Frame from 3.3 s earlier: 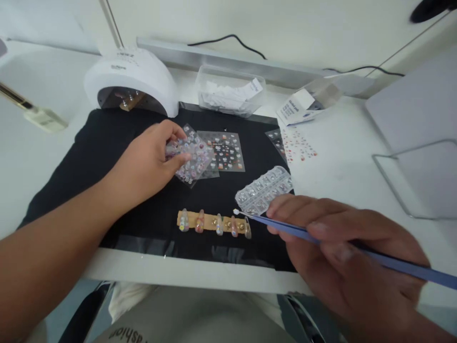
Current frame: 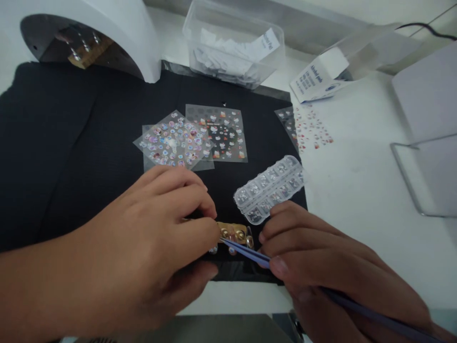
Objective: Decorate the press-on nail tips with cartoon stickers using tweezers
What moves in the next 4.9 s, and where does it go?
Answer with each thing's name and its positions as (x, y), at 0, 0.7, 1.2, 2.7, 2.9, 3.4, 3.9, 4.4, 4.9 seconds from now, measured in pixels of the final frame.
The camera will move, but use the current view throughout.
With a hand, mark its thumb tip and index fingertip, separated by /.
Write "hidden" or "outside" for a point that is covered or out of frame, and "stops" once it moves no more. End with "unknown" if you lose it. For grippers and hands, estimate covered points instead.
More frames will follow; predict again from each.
blue tweezers: (321, 291) (332, 286) (367, 243) hidden hidden hidden hidden hidden hidden
clear sheet of pastel cartoon stickers: (171, 142) (171, 142) (171, 142) (171, 142) (178, 142) (188, 141) (206, 172) (202, 198) (217, 182)
left hand: (210, 248)/(204, 256) (222, 242)/(220, 244) (216, 245)/(214, 245) (158, 130)/(151, 115) (177, 151)/(164, 105) (179, 158)/(183, 111) (193, 138)/(170, 108) unknown
right hand: (285, 262)/(282, 282) (282, 260)/(271, 271) (308, 221)/(316, 224) (370, 227)/(342, 228) unknown

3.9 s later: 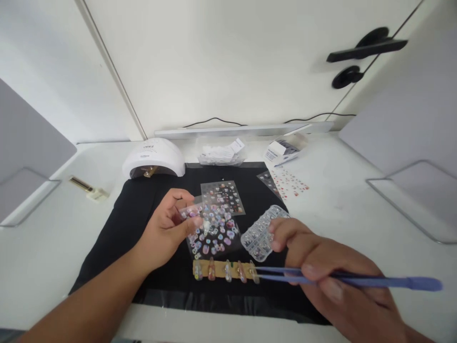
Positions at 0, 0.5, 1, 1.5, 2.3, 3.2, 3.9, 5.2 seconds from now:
blue tweezers: (343, 278) (269, 260) (262, 262) (265, 253) (261, 255) (250, 252) (246, 251) (258, 254)
clear sheet of pastel cartoon stickers: (210, 227) (209, 238) (214, 231) (217, 240) (212, 237) (213, 244) stops
left hand: (202, 214)/(192, 203) (195, 227)/(197, 224) (204, 240)/(206, 219) (205, 244)/(213, 227) (210, 246)/(216, 228) (208, 241)/(215, 242) (209, 244)/(215, 246) (213, 248)/(215, 234)
right hand: (320, 275)/(301, 276) (257, 269)/(233, 265) (259, 272)/(238, 262) (261, 261)/(242, 251) (263, 262)/(243, 253) (252, 260)/(235, 252) (253, 268)/(238, 265) (265, 265)/(247, 255)

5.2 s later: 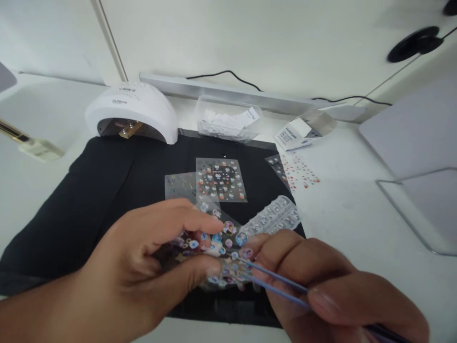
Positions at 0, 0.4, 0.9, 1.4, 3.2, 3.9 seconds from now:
blue tweezers: (325, 305) (324, 300) (308, 307) hidden (308, 302) (309, 301)
clear sheet of pastel cartoon stickers: (214, 247) (217, 258) (213, 252) (212, 259) (217, 254) (220, 256)
left hand: (216, 256)/(224, 236) (218, 262)/(225, 239) (210, 255)/(223, 258) (215, 263)/(223, 275) (222, 267)/(221, 269) (211, 264)/(223, 268)
right hand: (332, 324)/(309, 312) (320, 306)/(304, 295) unknown

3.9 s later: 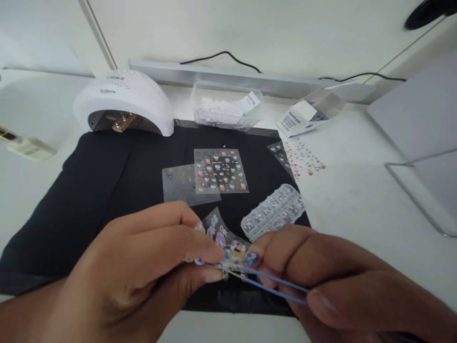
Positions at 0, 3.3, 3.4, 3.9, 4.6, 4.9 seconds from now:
clear sheet of pastel cartoon stickers: (221, 251) (218, 248) (219, 247) (220, 245) (218, 245) (217, 242)
left hand: (212, 259)/(225, 263) (194, 256)/(228, 254) (194, 253)/(227, 253) (196, 254)/(228, 252) (194, 246)/(223, 249) (197, 242)/(224, 246)

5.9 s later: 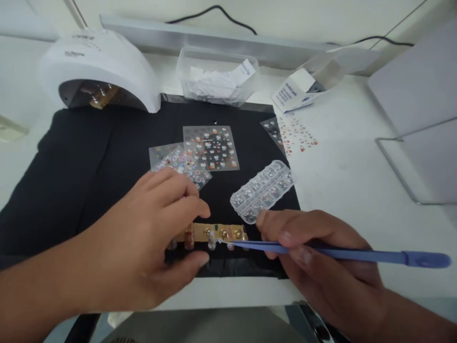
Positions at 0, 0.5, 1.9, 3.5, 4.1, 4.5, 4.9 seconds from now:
blue tweezers: (336, 252) (309, 237) (302, 230) hidden (358, 230) (367, 232) (366, 232)
left hand: (195, 236)/(209, 221) (208, 238)/(214, 233) (210, 241)/(207, 240) (214, 240)/(224, 241) (210, 232)/(225, 230) (208, 223)/(219, 239) (211, 223)/(217, 240)
right hand: (294, 244)/(284, 247) (279, 235)/(273, 235) (265, 224)/(266, 229) unknown

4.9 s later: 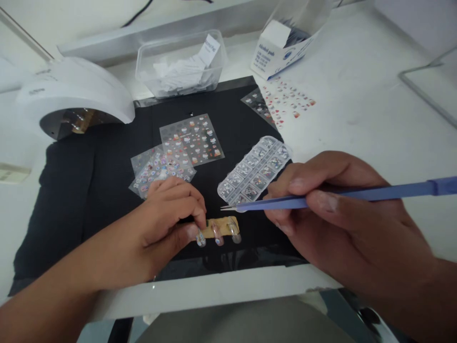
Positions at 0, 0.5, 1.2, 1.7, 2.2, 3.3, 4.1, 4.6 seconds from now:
blue tweezers: (339, 197) (339, 195) hidden hidden (267, 132) (219, 170) hidden hidden
clear sheet of pastel cartoon stickers: (163, 171) (163, 171) (171, 177) (181, 180) (184, 179) (177, 170) (160, 191) (166, 196)
left hand: (194, 219)/(203, 235) (198, 219)/(205, 237) (159, 178)/(147, 149) (168, 187)/(165, 152) (178, 191)/(169, 152) (167, 186)/(159, 133) (124, 181)/(100, 132) (129, 180)/(125, 167)

